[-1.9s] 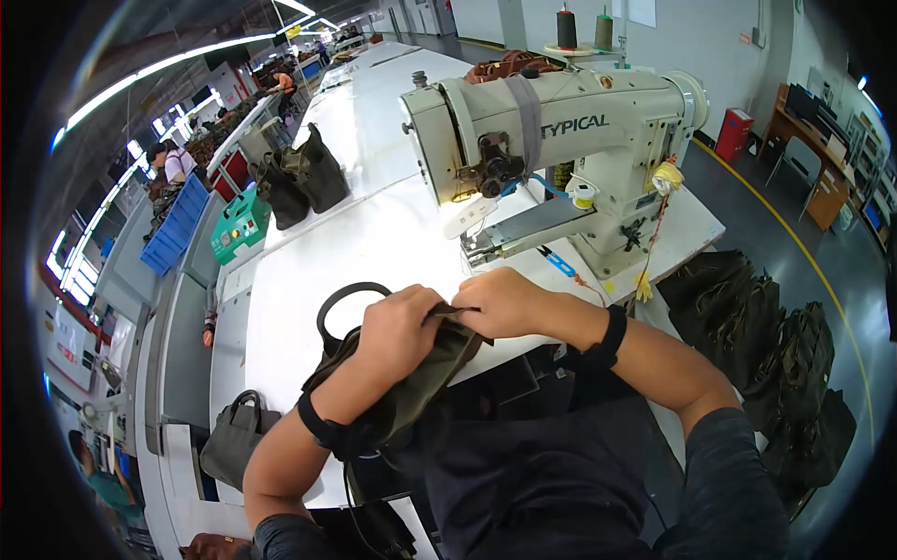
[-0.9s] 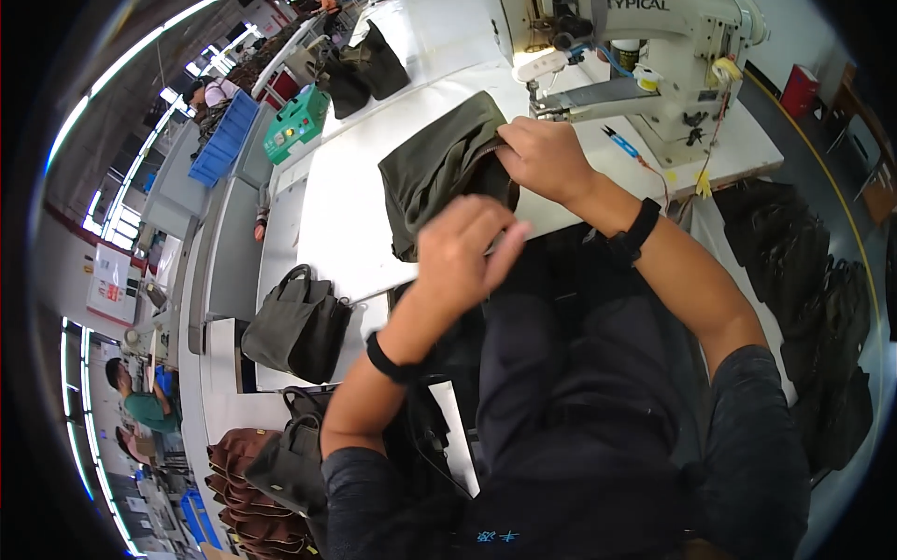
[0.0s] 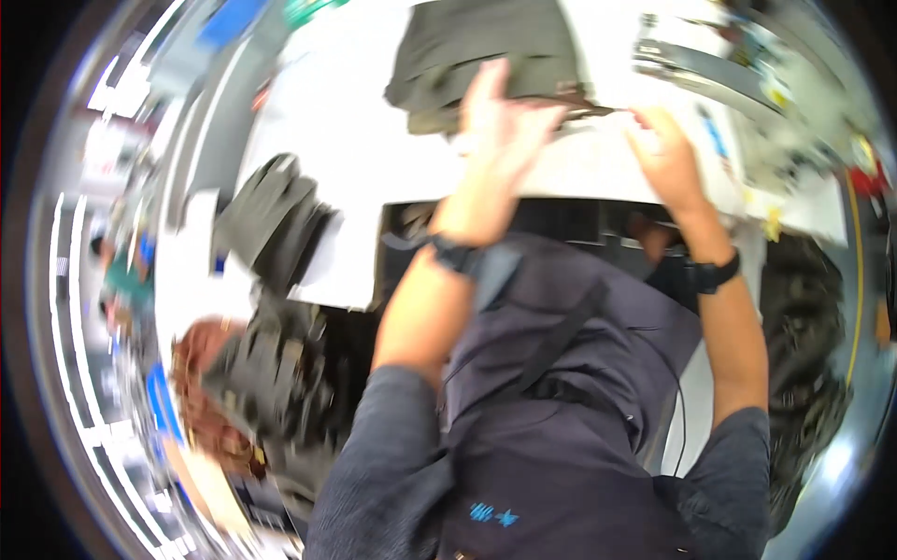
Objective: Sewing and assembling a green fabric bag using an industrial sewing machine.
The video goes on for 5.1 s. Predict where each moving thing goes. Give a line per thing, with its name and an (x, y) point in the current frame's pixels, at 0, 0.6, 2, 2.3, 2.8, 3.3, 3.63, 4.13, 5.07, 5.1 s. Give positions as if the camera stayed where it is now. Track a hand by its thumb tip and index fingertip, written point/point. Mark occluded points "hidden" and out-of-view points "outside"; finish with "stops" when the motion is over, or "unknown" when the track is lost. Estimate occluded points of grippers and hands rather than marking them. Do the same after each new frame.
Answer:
olive green fabric bag with zipper: (484, 59) (549, 41) (541, 18) (553, 14) (541, 21) (550, 20) (545, 21) (548, 28) (562, 25) (557, 24)
left hand: (499, 58)/(541, 51) outside outside outside outside (559, 10)/(581, 11) (596, 16)/(606, 20) (601, 28)/(613, 30) (641, 22)/(682, 38) (639, 22)/(680, 37)
right hand: (632, 135)/(636, 111) (635, 49)/(639, 49) (641, 37)/(629, 35) (639, 29)/(632, 27) (647, 36)/(652, 42) (657, 48)/(652, 42) (655, 47)/(653, 46) (655, 62)/(661, 61) (697, 44)/(697, 51) (696, 43)/(696, 49)

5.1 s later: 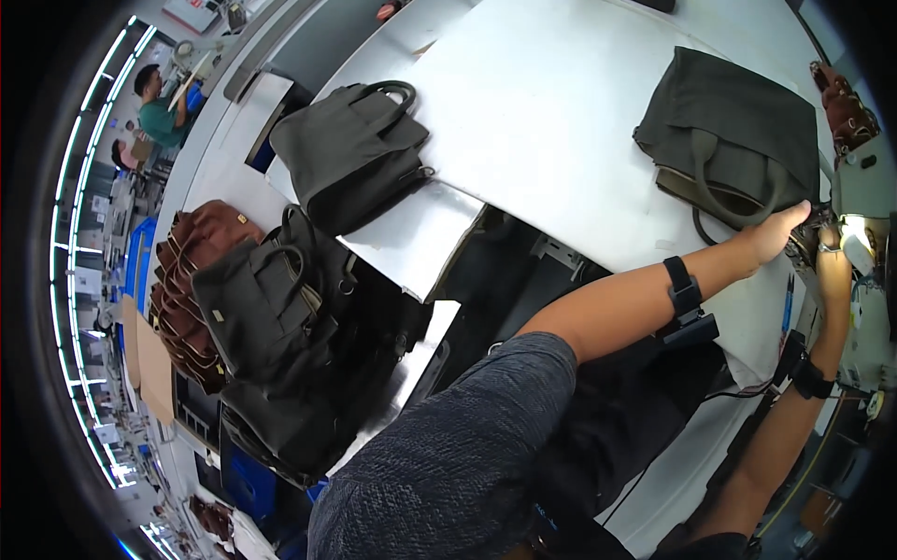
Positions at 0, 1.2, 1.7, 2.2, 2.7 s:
olive green fabric bag with zipper: (733, 136) (759, 161) (758, 160) (757, 172) (765, 156)
left hand: (806, 201)/(823, 231) (782, 207)/(778, 210) (781, 220)/(778, 222) (768, 298)/(764, 288) (770, 227)/(764, 221)

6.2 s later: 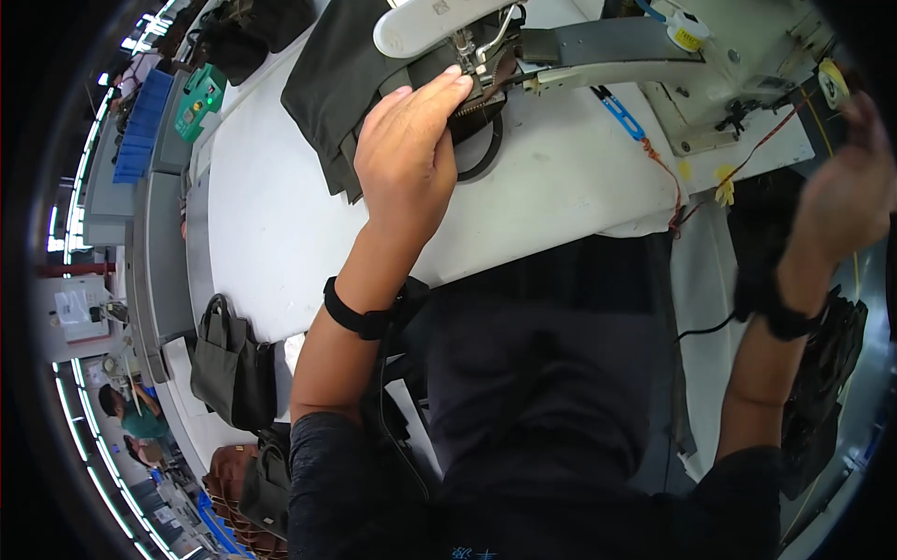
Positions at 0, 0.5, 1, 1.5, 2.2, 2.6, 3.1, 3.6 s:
olive green fabric bag with zipper: (362, 95) (348, 102) (348, 100) (335, 92) (337, 93) (338, 93) (336, 95) (333, 99)
left hand: (422, 122)/(452, 94) (420, 125)/(448, 95) (423, 131)/(449, 90) (423, 129)/(450, 99) (440, 117)/(450, 101) (443, 114)/(455, 96) (435, 109)/(449, 94) (437, 106)/(449, 96)
right hand: (792, 105)/(780, 77) (481, 47)/(501, 48) (465, 111)/(454, 118) (473, 101)/(475, 126) (485, 85)/(476, 103) (486, 80)/(493, 83) (478, 53)/(476, 80) (473, 57)/(483, 79)

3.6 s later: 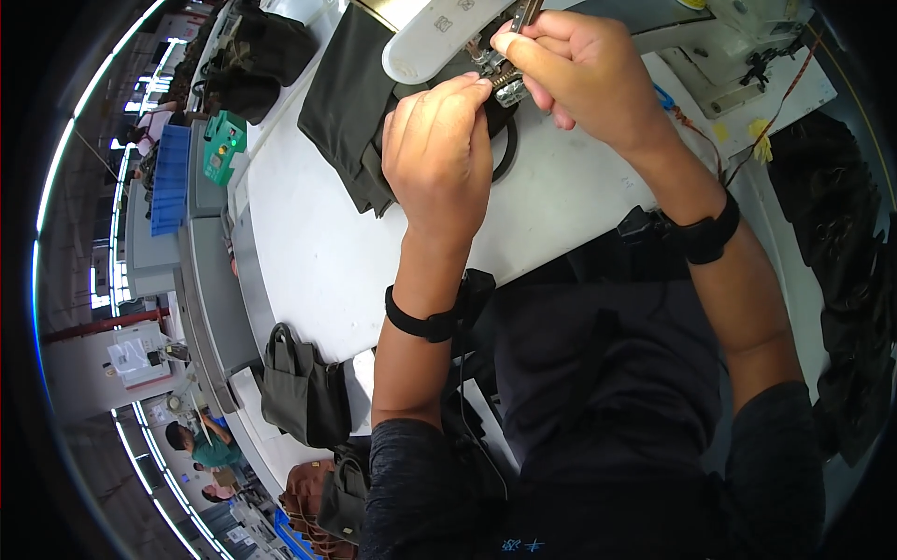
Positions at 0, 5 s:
olive green fabric bag with zipper: (364, 109) (479, 239)
left hand: (475, 101)/(486, 88) (441, 84)/(449, 68)

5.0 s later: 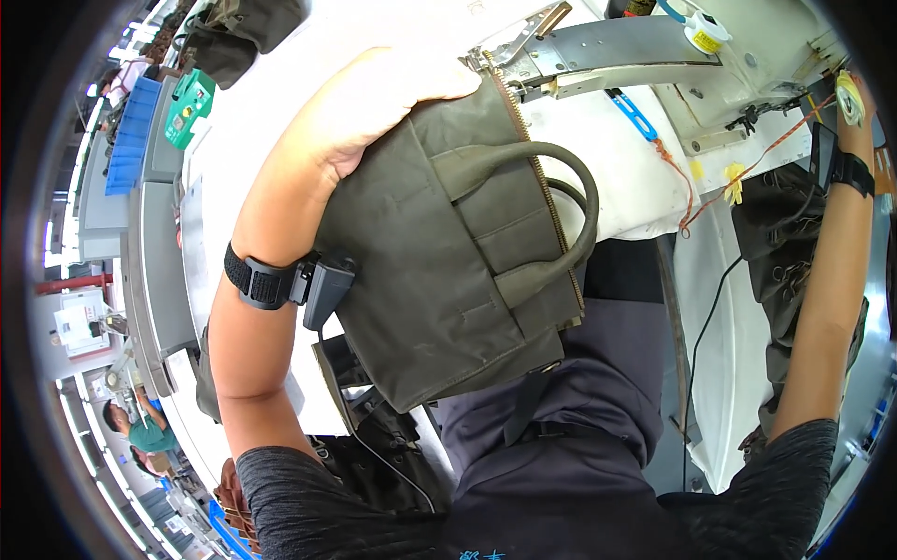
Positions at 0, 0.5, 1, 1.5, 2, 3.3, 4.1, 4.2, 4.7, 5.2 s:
olive green fabric bag with zipper: (448, 245) (458, 251) (462, 248) (466, 270) (469, 256) (462, 281) (479, 259) (479, 255) (482, 257) (464, 252)
left hand: (438, 76)/(450, 61) (437, 78)/(436, 19) (462, 94)/(453, 70) (457, 93)/(444, 78) (467, 87)/(466, 87) (471, 97)/(464, 127) (487, 102)/(479, 89) (491, 100)/(482, 89) (489, 95)/(485, 86) (480, 106)/(480, 92)

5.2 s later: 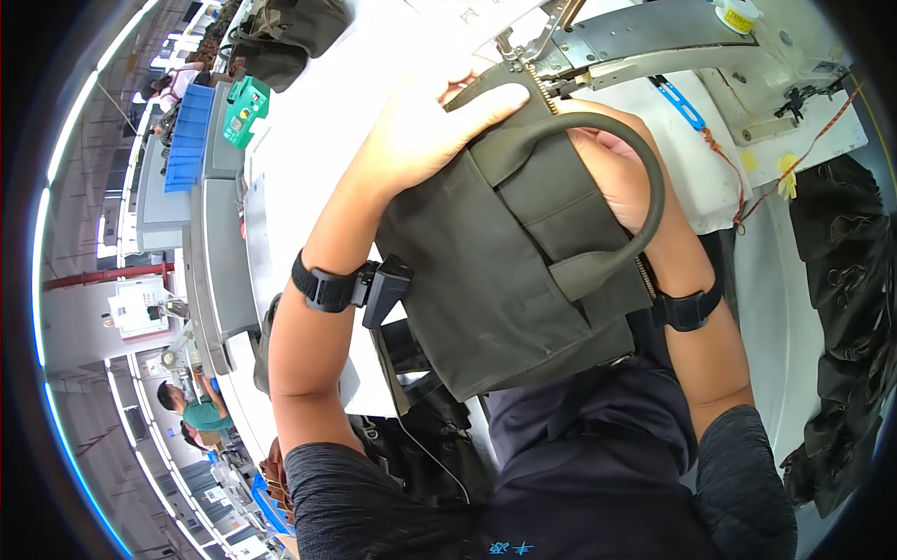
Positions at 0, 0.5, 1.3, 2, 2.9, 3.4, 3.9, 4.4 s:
olive green fabric bag with zipper: (505, 245) (502, 248) (498, 231) (523, 258) (485, 263) (502, 254) (490, 248) (493, 256)
left hand: (512, 102)/(511, 88) (521, 110)/(511, 93) (522, 87)/(512, 51) (503, 312)/(499, 276) (568, 290)/(585, 291) (578, 285)/(584, 292) (564, 291)/(572, 309) (624, 212)/(651, 150)
right hand: (555, 130)/(538, 135) (557, 132)/(542, 135) (560, 115)/(537, 103) (628, 248)/(632, 250) (600, 269)/(591, 298) (606, 269)/(599, 296) (586, 273)/(585, 307) (594, 248)/(598, 291)

